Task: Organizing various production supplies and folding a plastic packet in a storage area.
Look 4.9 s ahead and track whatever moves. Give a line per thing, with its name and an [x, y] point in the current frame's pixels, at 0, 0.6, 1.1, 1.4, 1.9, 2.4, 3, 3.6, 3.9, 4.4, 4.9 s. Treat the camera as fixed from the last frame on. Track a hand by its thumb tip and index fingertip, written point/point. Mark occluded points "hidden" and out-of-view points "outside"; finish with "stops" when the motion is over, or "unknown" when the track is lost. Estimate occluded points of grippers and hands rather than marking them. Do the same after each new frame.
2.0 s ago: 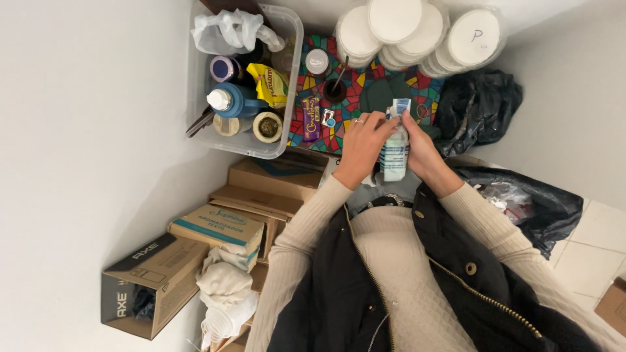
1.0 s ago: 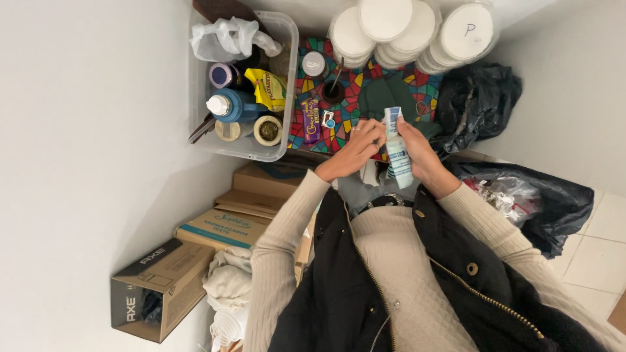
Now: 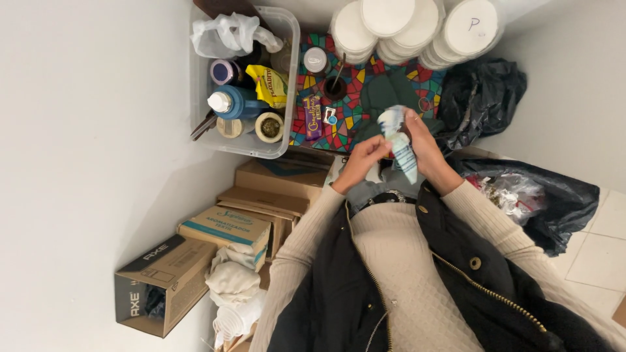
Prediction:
white and blue plastic packet: [400, 145] [395, 147] [397, 136] [400, 136] [395, 149] [395, 134] [368, 143] [339, 108] stops
yellow yerba packet: [268, 85] [268, 85] [268, 85] [268, 85] [268, 85] [268, 85] [268, 85] [268, 85] [268, 85] [269, 67] [265, 60]
left hand: [389, 144]/[385, 153] [399, 162]/[381, 156] [396, 167]/[404, 153] [387, 165]/[390, 167] [367, 169]/[367, 161] [359, 137]/[374, 130] [375, 162]/[362, 159] [353, 156]/[344, 147] [316, 162]/[313, 160] [251, 142]/[258, 147] [194, 110]/[199, 107]
right hand: [411, 110]/[393, 110] [386, 127]/[380, 130] [390, 124]/[384, 132] [403, 113]/[395, 120] [411, 118]/[395, 119] [411, 107]/[392, 115] [378, 103]/[366, 119] [378, 109]/[381, 102] [295, 81]/[299, 80] [268, 66]/[276, 62] [261, 60]/[268, 71]

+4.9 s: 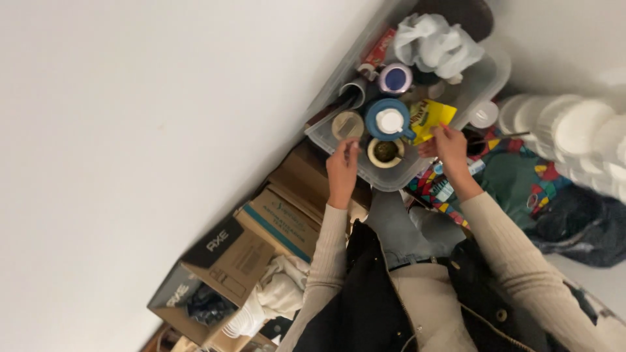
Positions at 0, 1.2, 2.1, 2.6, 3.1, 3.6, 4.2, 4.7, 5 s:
yellow yerba packet: [430, 119] [448, 146] stops
translucent white plastic bag: [436, 45] [448, 49] [589, 124] outside [553, 244] [608, 226] stops
crumpled black cloth: hidden hidden hidden [479, 86] [479, 86] [479, 86] [489, 96] [495, 102] [483, 99]
left hand: [358, 144]/[359, 141] [420, 33]/[418, 24] outside outside [580, 312]/[604, 319] [539, 202]/[544, 182] [436, 94]/[437, 70] [474, 122]/[482, 85] [465, 116]/[467, 80]
right hand: [436, 124]/[429, 134] [516, 64]/[524, 61] outside [571, 224]/[621, 202] [551, 264]/[574, 255] [529, 235]/[542, 230] [519, 226]/[517, 222] [518, 224]/[517, 220] [525, 229]/[524, 226]

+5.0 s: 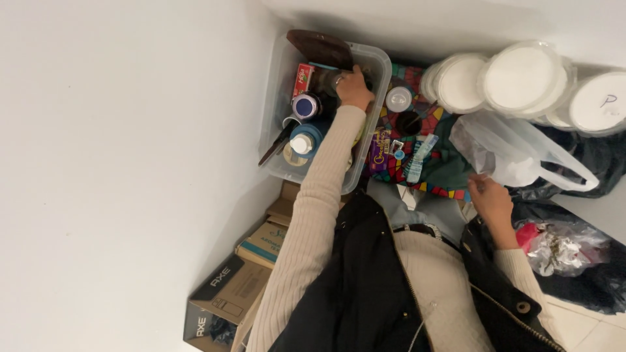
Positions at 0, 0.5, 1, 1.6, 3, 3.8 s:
crumpled black cloth: [367, 81] [356, 79] [365, 95] [363, 91] [394, 109] [395, 120]
left hand: [371, 99]/[354, 69] [369, 73]/[339, 81] [355, 74]/[347, 86] [339, 72]/[337, 72] [366, 107]/[343, 94] [360, 71]/[345, 92]
right hand: [470, 180]/[472, 176] [442, 162]/[443, 158] [376, 92]/[373, 83] [381, 87]/[381, 85] [406, 104]/[408, 89] [403, 112]/[405, 100]

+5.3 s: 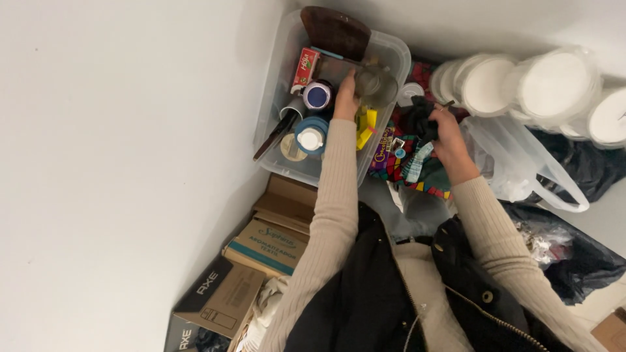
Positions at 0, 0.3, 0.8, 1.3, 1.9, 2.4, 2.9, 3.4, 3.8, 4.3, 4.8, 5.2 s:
crumpled black cloth: [421, 117] [399, 108] [391, 99] [397, 100] [411, 116] [429, 128] [429, 130] [408, 127] hidden hidden hidden hidden
clear measuring cup: [370, 81] [376, 88] [370, 106] [368, 92] stops
purple-lidded flask: [317, 95] [317, 95] [317, 95] [317, 95] [317, 95] [320, 86] [340, 68] [338, 78] [338, 86] stops
blue thermos with white cap: [312, 136] [312, 136] [312, 136] [312, 136] [312, 136] [312, 136] [312, 136] [312, 136] [313, 142] [323, 144] [335, 136] [325, 94]
red La Hoja tea box: [305, 68] [305, 68] [305, 68] [305, 68] [305, 68] [305, 68] [305, 68] [305, 68] [305, 68] [324, 60] [292, 73] [278, 152]
left hand: [351, 66]/[363, 67] [362, 64]/[377, 63] [372, 83]/[373, 71] [352, 76]/[362, 70] [319, 116]/[301, 102] [335, 87]/[326, 72] [359, 64]/[341, 46] [353, 65]/[337, 49] [299, 73]/[296, 67] [318, 69]/[314, 62] [300, 103]/[278, 72] [293, 169]/[267, 152]
right hand: [431, 116]/[423, 102] [387, 104]/[399, 99] [385, 91]/[396, 84] [384, 86]/[405, 83] [402, 102]/[412, 105] [426, 110]/[434, 114] [428, 111]/[434, 116] [395, 123]/[403, 118] [318, 166]/[309, 120] [320, 164]/[322, 123] [324, 156]/[330, 114] [309, 121]/[323, 79]

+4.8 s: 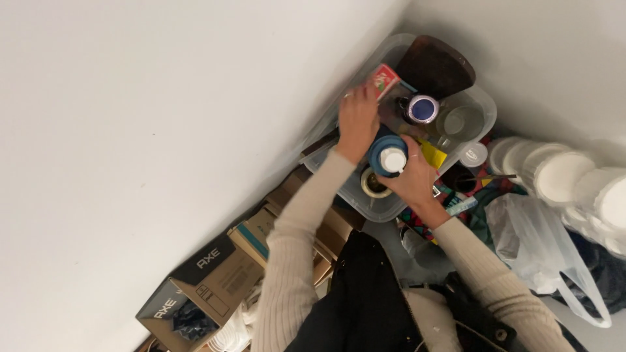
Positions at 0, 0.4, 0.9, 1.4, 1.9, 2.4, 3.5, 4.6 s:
blue thermos with white cap: [390, 157] [394, 118] [385, 105] [383, 93] [373, 99] stops
red La Hoja tea box: [381, 82] [346, 172] [304, 206] [311, 225] [318, 246] [330, 279] [471, 244] [467, 238]
metal cup holding knives: [323, 144] [323, 144] [323, 144] [323, 144] [323, 144] [323, 144] [336, 120] [346, 114]
left hand: [373, 114]/[370, 76] [350, 175]/[335, 149] [332, 194]/[318, 172] [334, 203]/[322, 181] [335, 207]/[322, 185] [341, 202]/[322, 179] [356, 115]/[351, 102] [348, 122]/[385, 111]
right hand: [378, 173]/[404, 135] [376, 134]/[412, 100] [370, 118]/[407, 86] [365, 112]/[407, 76] [367, 126]/[394, 77] [409, 184]/[410, 177] [466, 220]/[459, 217] [465, 221]/[458, 221]

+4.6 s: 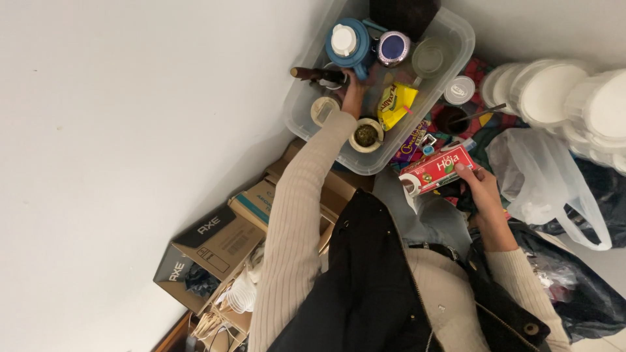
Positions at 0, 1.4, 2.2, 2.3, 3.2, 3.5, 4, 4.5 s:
crumpled black cloth: hidden hidden hidden hidden [405, 169] [400, 170] [401, 169] [457, 180]
red La Hoja tea box: [436, 170] [437, 173] [437, 166] [426, 163] [366, 163] [366, 161] [331, 143] [366, 111]
left hand: [335, 86]/[371, 68] [331, 116]/[314, 87] [296, 133]/[287, 119] [305, 136]/[295, 124] [363, 174]/[352, 134] [364, 167]/[352, 131] [345, 156]/[320, 123] [357, 113]/[367, 95]
right hand: [460, 165]/[456, 167] [462, 169]/[456, 167] [461, 163]/[460, 168] [443, 161]/[446, 149] [385, 180]/[388, 155] [380, 176]/[387, 156] [381, 172]/[388, 144] [441, 172]/[443, 161]

